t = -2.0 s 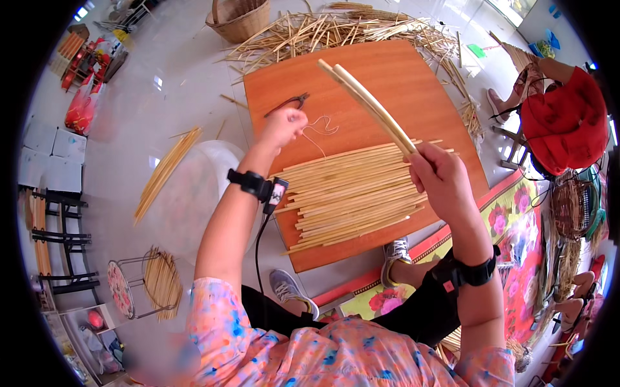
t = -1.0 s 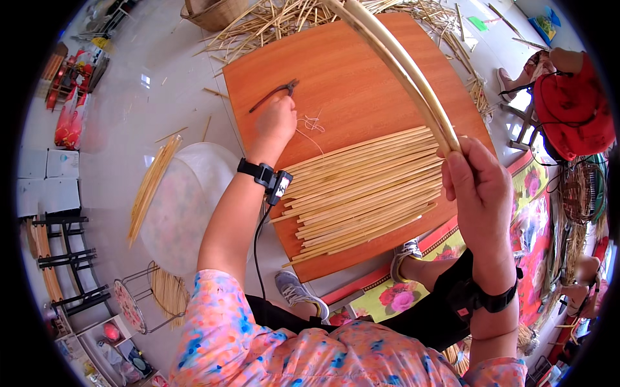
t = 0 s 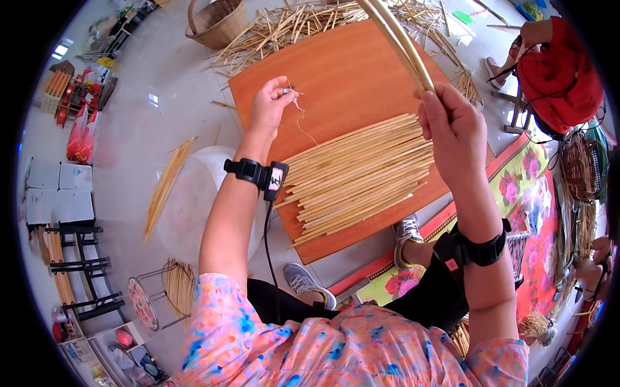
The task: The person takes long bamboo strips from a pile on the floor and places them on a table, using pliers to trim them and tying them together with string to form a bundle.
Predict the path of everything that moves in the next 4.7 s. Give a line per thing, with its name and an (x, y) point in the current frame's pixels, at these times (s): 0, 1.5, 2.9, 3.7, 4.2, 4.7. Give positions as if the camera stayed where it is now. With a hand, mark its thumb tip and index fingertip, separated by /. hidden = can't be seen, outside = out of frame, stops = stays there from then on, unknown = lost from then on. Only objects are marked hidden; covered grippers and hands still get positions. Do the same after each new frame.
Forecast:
pair of bamboo strips: (424, 87) (341, 117) (353, 117) (351, 118) stops
left hand: (292, 89)/(293, 86) (308, 127)/(307, 124) (315, 127)/(319, 120) stops
right hand: (426, 93)/(416, 98) (337, 114)/(337, 127) (350, 115)/(349, 126) unknown

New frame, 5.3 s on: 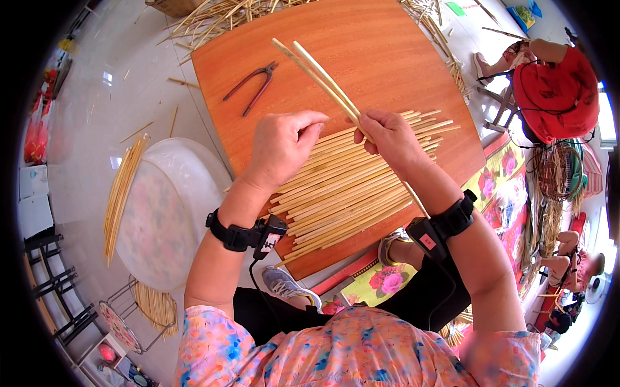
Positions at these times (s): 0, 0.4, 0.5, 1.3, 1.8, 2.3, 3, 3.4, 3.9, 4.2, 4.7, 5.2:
pair of bamboo strips: (359, 122) (358, 121) (358, 121) (356, 121) (355, 122) (352, 125) (348, 124) (348, 124) (346, 127) (347, 126) (325, 121) (308, 121)
left hand: (317, 124)/(321, 118) (317, 125)/(321, 120) (317, 125)/(321, 119) (319, 122)/(322, 118) (314, 124)/(319, 119) (311, 125)/(315, 121) (314, 122)/(317, 118) (315, 123)/(319, 117) (318, 123)/(322, 117) (322, 120)/(316, 121) (319, 99)/(304, 123) (299, 95)/(296, 118)
right hand: (358, 116)/(352, 131) (359, 118)/(356, 137) (358, 118)/(350, 128) (357, 116)/(348, 131) (355, 117)/(351, 133) (353, 120)/(345, 135) (347, 124)/(347, 138) (348, 126)/(346, 136) (345, 129)/(347, 138) (348, 125)/(352, 134) (327, 128)/(334, 132) (311, 130)/(317, 132)

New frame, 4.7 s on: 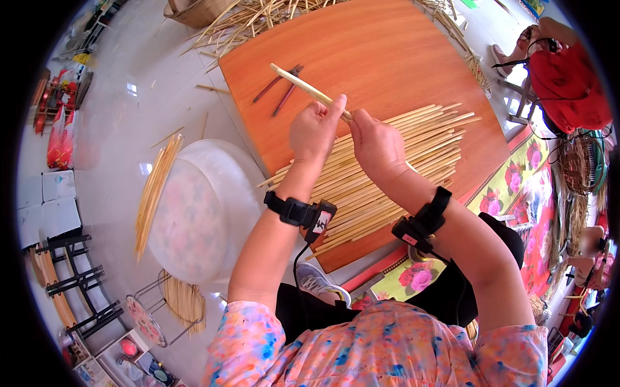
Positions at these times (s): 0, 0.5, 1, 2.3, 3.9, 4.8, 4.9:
pair of bamboo strips: (349, 117) (334, 118) (345, 106) (329, 116) (352, 111) (348, 121) (348, 122)
red-handled pliers: (280, 88) (280, 88) (280, 88) (280, 88) (280, 91) (316, 122) (317, 123)
left hand: (342, 96)/(330, 120) (323, 94)/(322, 116) (319, 102)/(324, 104) (311, 93)/(315, 114) (283, 105)/(274, 105) (304, 144)/(297, 142) (302, 145)/(294, 141)
right hand: (351, 123)/(359, 127) (337, 126)/(343, 128) (346, 108)/(354, 113) (332, 124)/(335, 123) (349, 111)/(358, 118) (342, 120)/(351, 125) (342, 120)/(352, 125)

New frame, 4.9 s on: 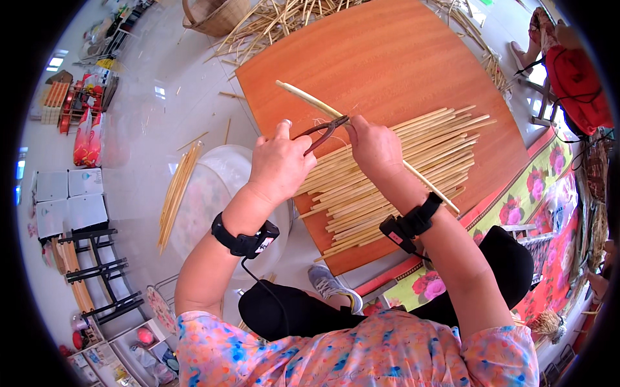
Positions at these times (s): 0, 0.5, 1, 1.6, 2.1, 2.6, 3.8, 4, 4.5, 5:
pair of bamboo strips: (355, 129) (353, 127) (355, 118) (376, 138) (379, 135) (377, 136) (372, 124) stops
red-handled pliers: (323, 132) (323, 127) (326, 118) (323, 83) (288, 102) (283, 110) stops
white string with needle: (329, 131) (337, 136) (337, 138) (347, 107) (347, 107) (361, 105) (350, 102) stops
left hand: (308, 153)/(302, 149) (307, 150)/(302, 149) (315, 140)/(310, 137) (308, 95)/(303, 97) (288, 108)/(280, 108) (350, 117)/(345, 119) (341, 95)/(337, 98) stops
right hand: (349, 128)/(359, 132) (348, 127)/(357, 132) (349, 120)/(355, 122) (356, 126)/(355, 125) (363, 130)/(364, 129) (362, 131)/(364, 130) (360, 132)/(359, 132) (359, 130)/(356, 128) (357, 139)/(355, 140) (356, 139)/(352, 138)

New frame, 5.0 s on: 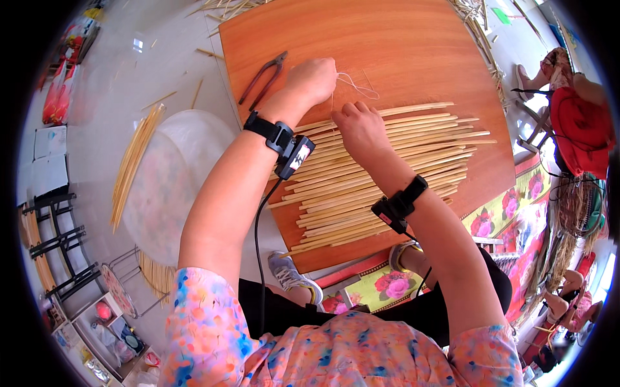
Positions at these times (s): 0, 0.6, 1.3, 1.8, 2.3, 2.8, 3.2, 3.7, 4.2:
left hand: (332, 75)/(327, 77) (334, 68)/(331, 70) (342, 183)/(350, 138) (343, 183)/(350, 140) (303, 151)/(305, 99) (111, 237)/(114, 236) (126, 206)/(131, 208) (127, 200)/(129, 201) (129, 209)/(130, 208)
right hand: (343, 125)/(340, 123) (344, 137)/(338, 121) (385, 98)/(389, 87) (379, 90)/(383, 86) (407, 55)/(407, 36) (451, 157)/(445, 110) (338, 255)/(327, 241) (310, 260)/(301, 248) (297, 289)/(287, 275)

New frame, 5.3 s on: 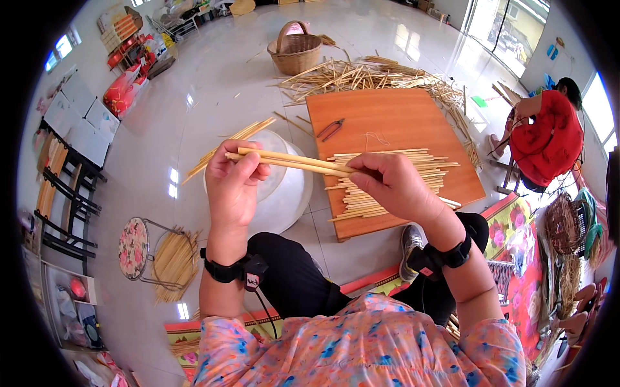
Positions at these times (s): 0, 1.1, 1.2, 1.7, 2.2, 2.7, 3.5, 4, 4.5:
pair of bamboo strips: (339, 170) (400, 139) (404, 142) (415, 150) (398, 103) (399, 105) (399, 108) (405, 138) (405, 142)
left hand: (250, 153)/(250, 146) (384, 102)/(385, 103) (389, 104)/(390, 104) (390, 114)/(390, 115) (344, 89)/(346, 90) (351, 88)/(352, 89) (357, 90)/(358, 89) (393, 111)/(395, 109) (389, 113)/(391, 112)
right hand: (354, 178)/(351, 169) (407, 135)/(405, 139) (411, 135)/(408, 139) (419, 134)/(420, 136) (460, 108)/(458, 109) (460, 105)/(452, 104) (473, 117)/(475, 120) (416, 130)/(413, 132) (412, 134)/(409, 138)

